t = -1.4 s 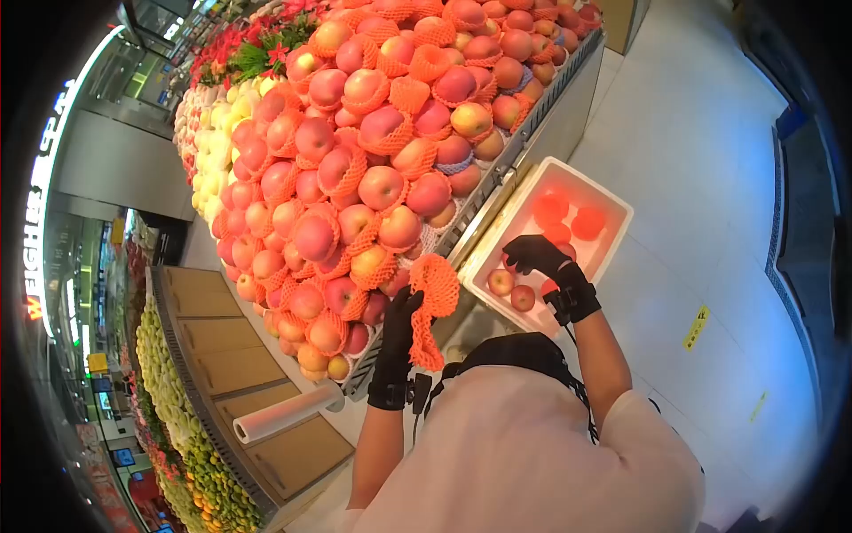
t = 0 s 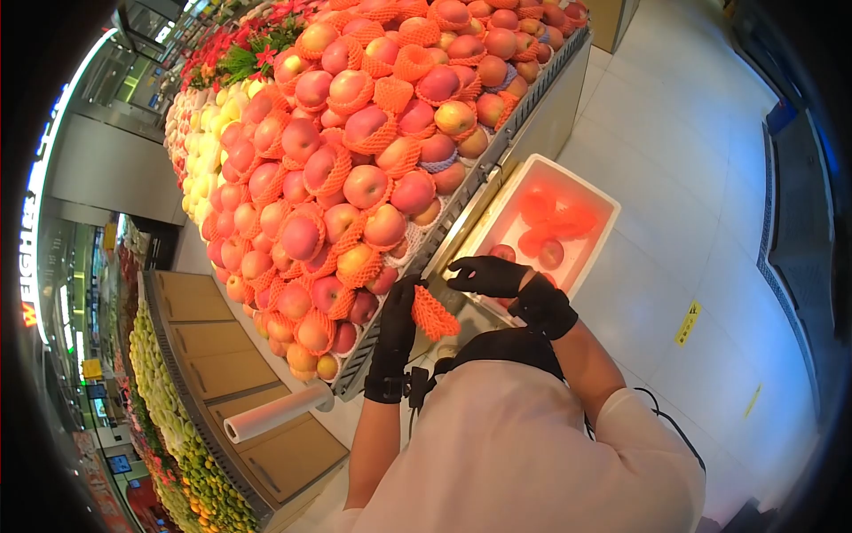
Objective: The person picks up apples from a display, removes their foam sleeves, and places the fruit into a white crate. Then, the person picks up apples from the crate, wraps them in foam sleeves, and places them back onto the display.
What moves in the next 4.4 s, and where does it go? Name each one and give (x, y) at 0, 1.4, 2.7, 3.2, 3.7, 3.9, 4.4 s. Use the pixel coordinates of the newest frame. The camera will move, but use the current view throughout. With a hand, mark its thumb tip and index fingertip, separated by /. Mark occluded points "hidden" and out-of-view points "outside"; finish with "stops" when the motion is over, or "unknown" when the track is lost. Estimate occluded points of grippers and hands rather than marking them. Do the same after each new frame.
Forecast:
left hand: (405, 284)/(420, 280) (358, 351)/(366, 341) (312, 372)/(317, 383) (286, 364)/(291, 375) (281, 364)/(292, 375) (279, 362)/(290, 370) (283, 366)/(292, 365)
right hand: (451, 286)/(450, 273) (528, 253)/(535, 246) (497, 250)/(498, 244) (444, 239)/(457, 251) (406, 262)/(412, 269) (397, 262)/(398, 265) (310, 265)/(272, 236)

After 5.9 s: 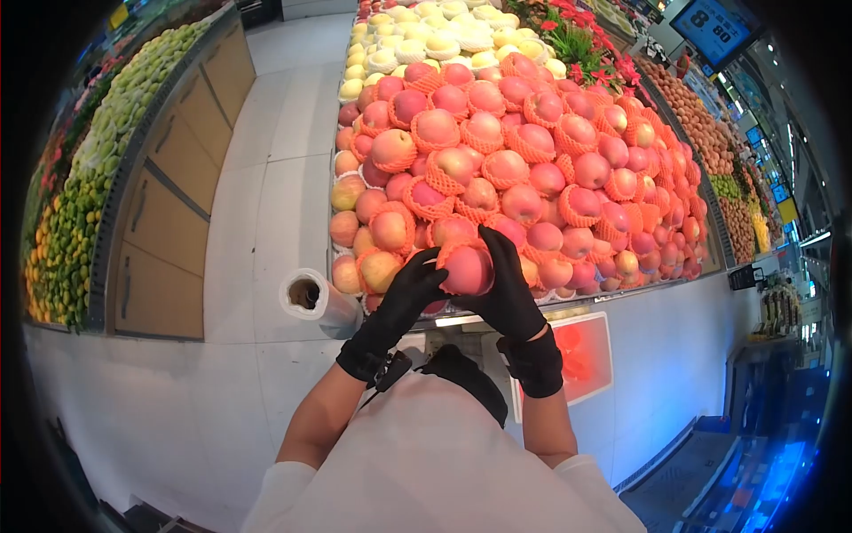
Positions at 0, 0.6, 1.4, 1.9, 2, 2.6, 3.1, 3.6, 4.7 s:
pinkish-red apple: (465, 270) (463, 268) (460, 252) (461, 259) (463, 262) (467, 272) (468, 275) (473, 284) (557, 344)
orange foam net sleeve: (462, 256) (456, 241) (453, 237) (459, 244) (466, 246) (491, 272) (511, 285) (533, 326) hidden
left hand: (447, 279)/(446, 256) (444, 287)/(448, 262) (439, 271)/(435, 243) (441, 271)/(435, 248) (443, 274)/(436, 249) (465, 282)/(463, 255) (470, 284)/(476, 271) (479, 293)/(483, 283) (563, 365)/(564, 330)
right hand: (454, 293)/(484, 231) (443, 293)/(483, 231) (455, 277)/(484, 231) (448, 289)/(483, 232) (449, 287)/(488, 229) (470, 295)/(499, 245) (521, 296)/(533, 261) (555, 324)/(555, 318) (575, 354)/(562, 343)

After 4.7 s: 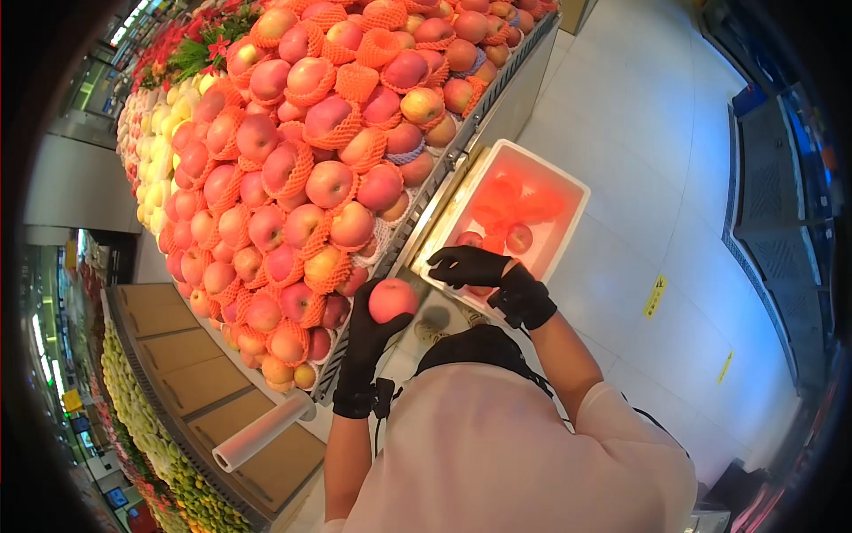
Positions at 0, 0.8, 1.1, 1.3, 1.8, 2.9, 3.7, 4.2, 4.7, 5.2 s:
pinkish-red apple: (391, 301) (499, 223) (488, 217) (483, 218) stops
left hand: (412, 318)/(383, 283) (383, 342)/(365, 317) (366, 356)/(350, 340) (365, 362)/(350, 348) (360, 355)/(347, 342) (317, 358)/(330, 358) (321, 367)/(330, 359) (314, 374)/(322, 366) (306, 386)/(316, 378) (266, 379)/(274, 372)
right hand: (433, 278)/(428, 268) (492, 240)/(504, 209) (480, 228)/(495, 213) (474, 228)/(490, 214) (484, 223)/(489, 216) (516, 234)/(514, 237) (495, 243)/(491, 246) (484, 233)/(480, 232) (426, 207)/(438, 212) (398, 223)/(396, 231)

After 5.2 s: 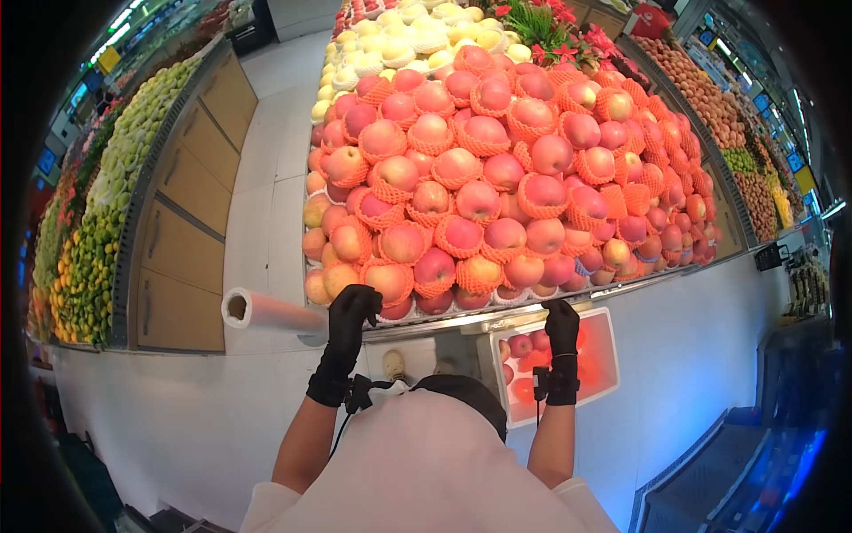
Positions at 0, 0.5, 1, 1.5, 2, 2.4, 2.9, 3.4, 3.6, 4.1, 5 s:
red apple: (551, 155) (551, 155) (551, 155) (552, 154) (551, 152) (563, 140) (565, 169) (505, 208) (485, 222) (423, 258) (391, 279)
left hand: (364, 293)/(375, 296) (365, 279)/(373, 282) (358, 273)/(366, 275) (350, 282)/(360, 285) (347, 288)/(357, 289) (345, 287)/(354, 288) (352, 284)/(360, 284) (367, 272)/(374, 265) (380, 267)/(386, 258) (419, 276)/(413, 242) (395, 311)/(371, 255)
right hand: (551, 304)/(543, 306) (550, 284)/(552, 277) (574, 197)/(594, 184) (541, 179)/(574, 146) (536, 160)/(565, 138) (545, 148)/(579, 127) (549, 175)/(584, 157) (486, 227)/(525, 184) (465, 247)/(502, 199) (408, 285)/(437, 231) (376, 305)/(404, 252)

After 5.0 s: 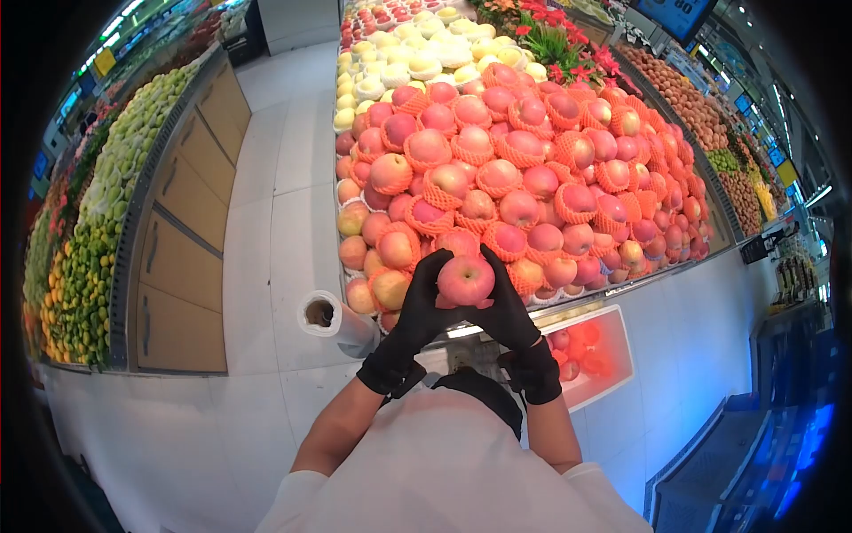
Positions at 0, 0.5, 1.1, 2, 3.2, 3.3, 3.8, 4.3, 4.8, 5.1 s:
red apple: (466, 280) (465, 262) (465, 263) (461, 279) (452, 279) (459, 278) (461, 282) (456, 288) (469, 282) (459, 286)
left hand: (475, 309)/(448, 257) (466, 296)/(445, 252) (466, 296)/(448, 250) (463, 300)/(445, 259) (432, 282)/(443, 268) (430, 274)/(446, 263) (458, 294)/(450, 266) (432, 272)/(458, 271) (441, 284)/(452, 271) (436, 283)/(450, 275)
right hand: (457, 305)/(482, 253) (451, 288)/(478, 241) (449, 293)/(474, 239) (449, 303)/(477, 254) (439, 307)/(468, 253) (446, 303)/(472, 254) (451, 309)/(480, 253) (445, 320)/(464, 259) (456, 299)/(480, 255) (454, 311)/(472, 263)

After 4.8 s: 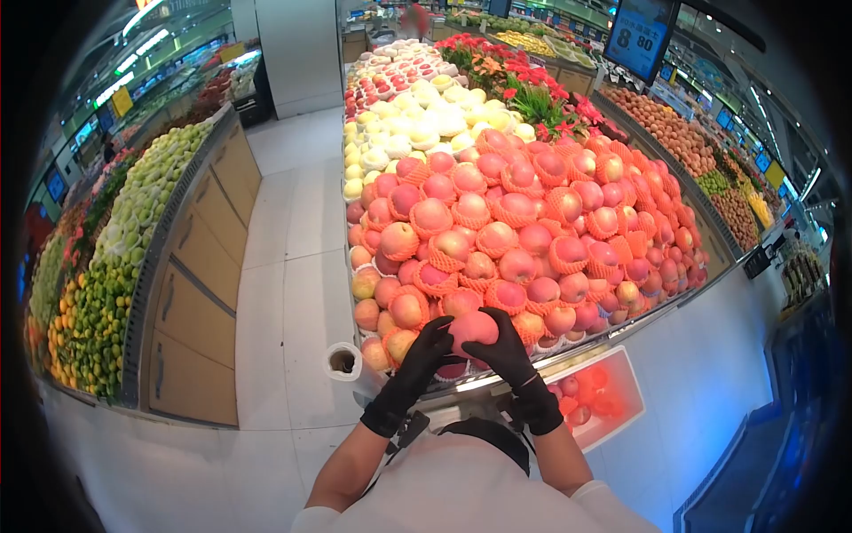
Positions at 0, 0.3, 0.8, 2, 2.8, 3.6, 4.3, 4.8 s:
red apple: (473, 333) (464, 338) (463, 340) (504, 330) (493, 337) (533, 339) (603, 373) (580, 415)
left hand: (448, 336)/(457, 325) (444, 336)/(456, 329) (453, 353)/(459, 339) (456, 345)/(466, 346) (466, 342)/(475, 333) (519, 333)/(528, 329) (495, 339)/(499, 335) (493, 344)/(497, 343)
right hand: (462, 349)/(482, 309) (461, 360)/(475, 317) (449, 368)/(470, 320) (479, 352)/(503, 326) (499, 346)/(499, 324) (522, 358)/(536, 317) (592, 381)/(604, 368) (571, 420)/(582, 413)

